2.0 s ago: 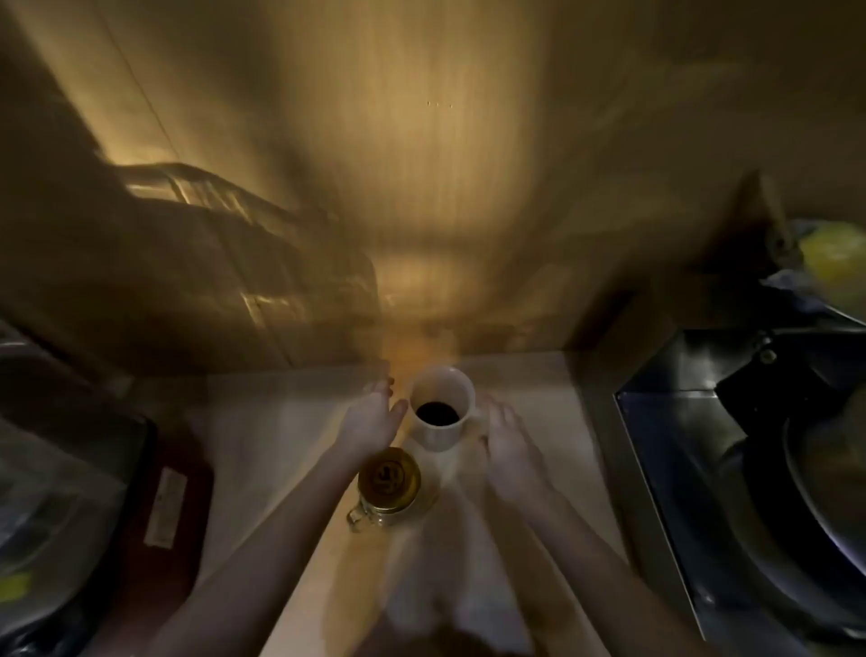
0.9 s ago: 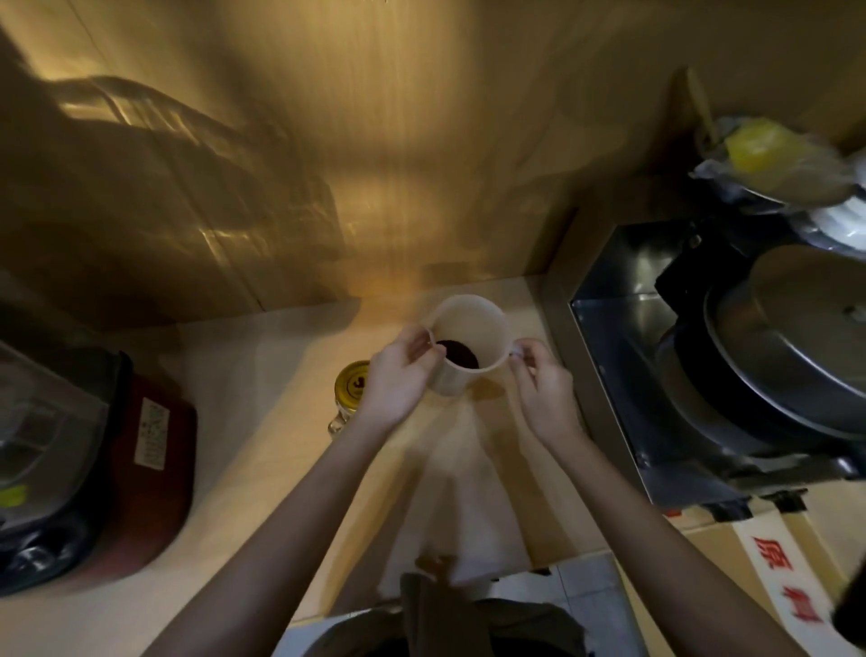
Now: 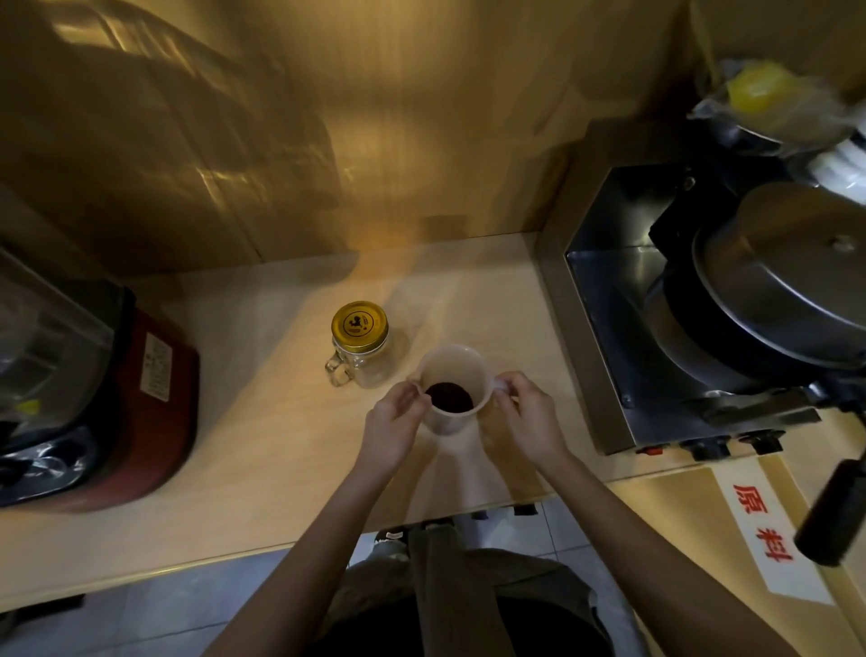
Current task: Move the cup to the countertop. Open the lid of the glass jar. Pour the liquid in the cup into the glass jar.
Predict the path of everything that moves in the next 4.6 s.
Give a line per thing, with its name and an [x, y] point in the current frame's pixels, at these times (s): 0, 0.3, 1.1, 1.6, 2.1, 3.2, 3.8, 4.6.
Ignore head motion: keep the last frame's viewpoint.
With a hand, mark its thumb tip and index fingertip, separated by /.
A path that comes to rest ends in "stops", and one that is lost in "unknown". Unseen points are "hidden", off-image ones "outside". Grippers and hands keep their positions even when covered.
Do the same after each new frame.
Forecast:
translucent plastic cup: [453, 387] [450, 390] [450, 390] [450, 390] [450, 390] [453, 388] [445, 391] [427, 306]
gold metal jar lid: [360, 325] [360, 325] [355, 326] [416, 294] [416, 324] stops
left hand: [426, 395]/[424, 383] [406, 382]/[417, 382] [388, 360]/[349, 319] [385, 359]/[346, 320] [384, 360]/[349, 321] [384, 360]/[338, 326] [373, 365]/[332, 330] [325, 351]/[349, 375]
right hand: [500, 389]/[494, 384] [510, 364]/[499, 345] [340, 353]/[348, 283] [390, 321]/[402, 269] [413, 349]/[422, 298] [493, 359]/[486, 380] [480, 367]/[493, 387] [465, 283]/[463, 305]

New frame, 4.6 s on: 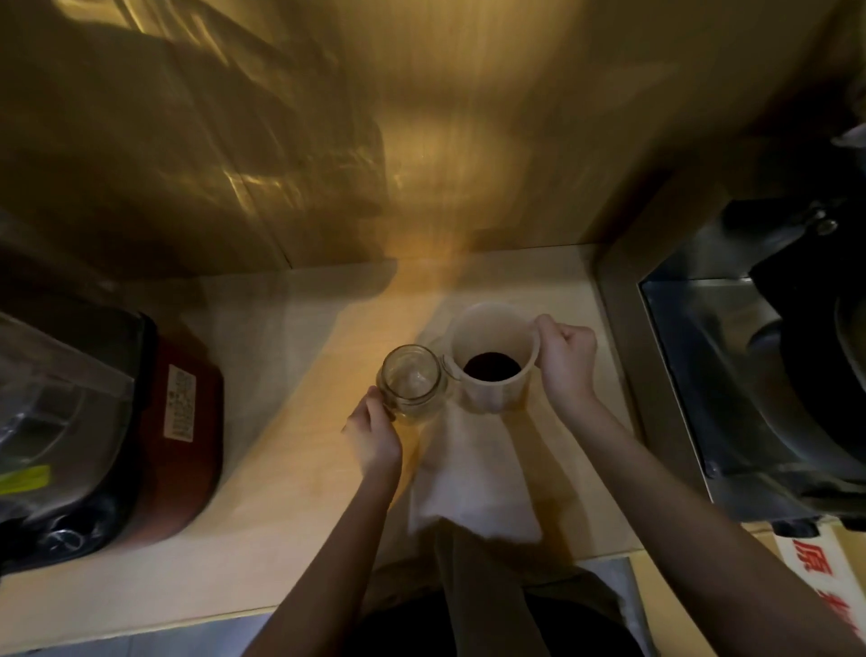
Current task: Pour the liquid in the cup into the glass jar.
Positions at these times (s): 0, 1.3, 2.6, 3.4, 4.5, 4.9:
translucent plastic cup: [492, 354] [517, 236] [516, 188] [523, 179] [533, 181] [538, 172]
glass jar with handle: [411, 382] [425, 323] [446, 321] [456, 317] [460, 323] [462, 320]
left hand: [367, 390]/[392, 417] [377, 268]/[380, 338] [384, 254]/[396, 320] [392, 248]/[400, 311] stops
right hand: [534, 323]/[532, 352] [509, 139]/[559, 195] [500, 71]/[547, 136] [489, 74]/[545, 128] [494, 85]/[551, 137] [490, 82]/[549, 130]

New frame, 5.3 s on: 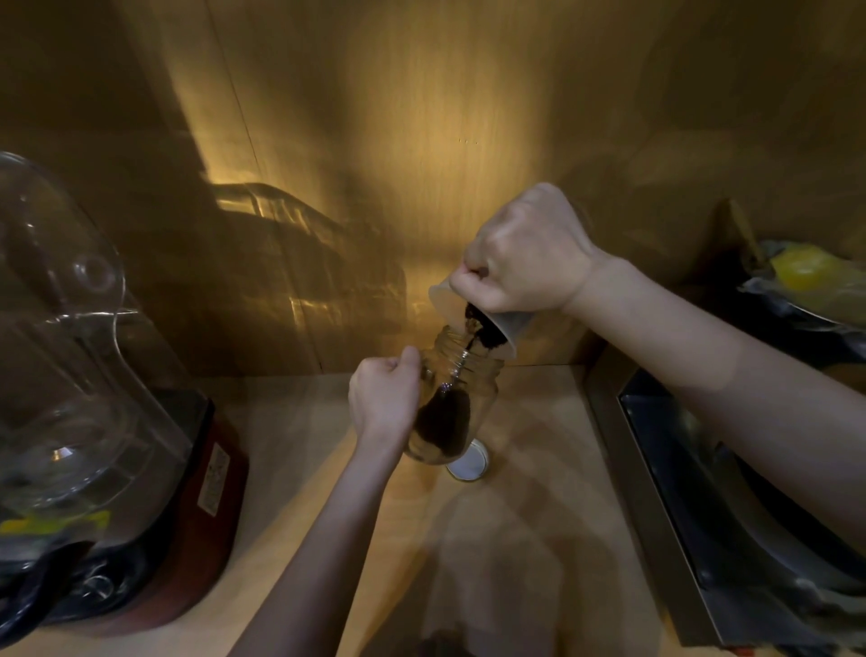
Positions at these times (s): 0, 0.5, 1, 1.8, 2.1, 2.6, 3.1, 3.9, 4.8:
translucent plastic cup: [498, 298] [499, 289] [500, 282] [503, 271] [503, 265] [502, 257] [505, 249] [505, 242] [489, 293]
right hand: [464, 251]/[503, 279] [456, 253]/[499, 277] [454, 252]/[501, 278] [455, 257]/[497, 280] [453, 255]/[496, 279] [440, 262]/[487, 279] [447, 252]/[492, 274] [444, 254]/[492, 273] [498, 227]/[526, 264]

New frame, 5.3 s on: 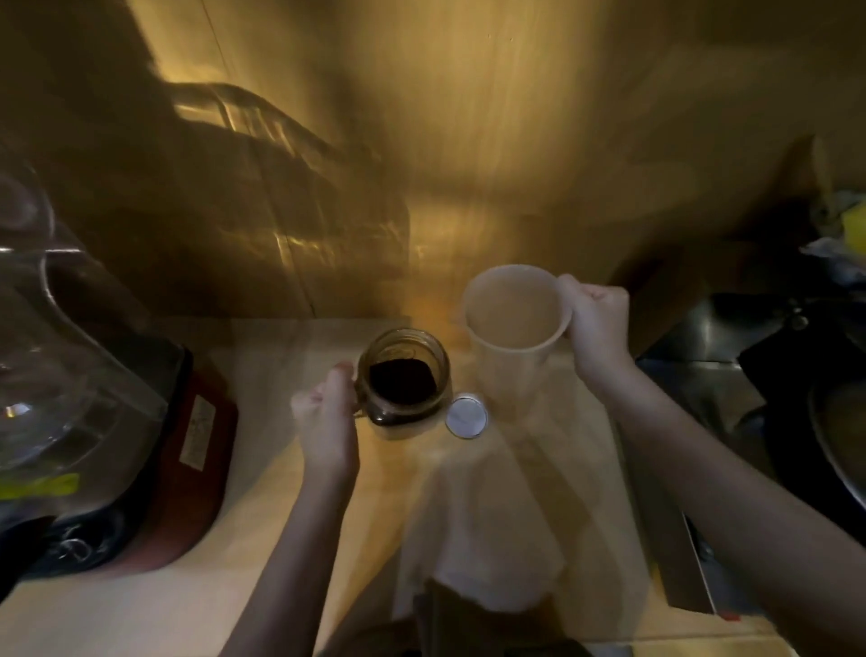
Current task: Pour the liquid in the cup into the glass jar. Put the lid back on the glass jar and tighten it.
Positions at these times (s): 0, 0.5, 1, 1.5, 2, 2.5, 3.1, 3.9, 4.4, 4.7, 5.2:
translucent plastic cup: [514, 328] [455, 323] [444, 336] stops
glass jar with handle: [403, 381] [421, 438] [423, 447] [425, 448] [425, 445] [422, 445] [406, 453] stops
gold metal jar lid: [467, 416] [467, 416] [467, 416] [467, 416] [474, 420] [464, 413] [418, 439] stops
left hand: [341, 361]/[358, 395] [378, 414]/[383, 438] [387, 428]/[402, 442] [383, 428]/[402, 443] [387, 440]/[396, 434] [447, 476]/[403, 410] [441, 475]/[405, 418] stops
right hand: [551, 286]/[548, 319] [486, 306]/[491, 319] [474, 322]/[481, 345] [478, 396]/[489, 383] [465, 447]/[475, 380] [457, 454]/[448, 359] [417, 473]/[397, 408] [399, 459]/[426, 410] [416, 470]/[463, 442] [415, 478]/[413, 389] [416, 467]/[419, 406]

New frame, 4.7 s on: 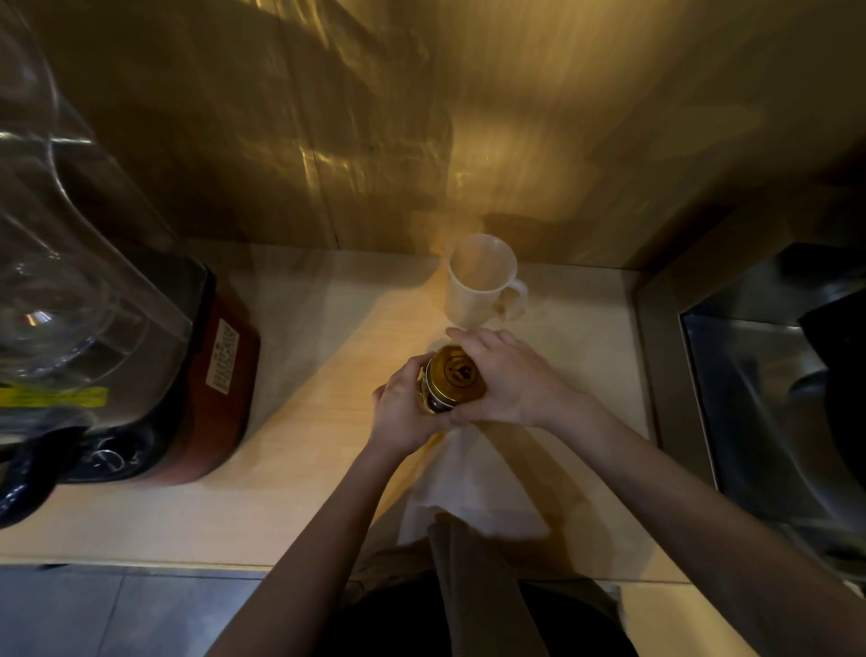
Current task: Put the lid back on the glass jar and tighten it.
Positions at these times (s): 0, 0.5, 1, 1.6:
right hand: [445, 417]/[447, 327] [446, 406]/[452, 346] [462, 415]/[511, 386] [474, 406]/[453, 335]

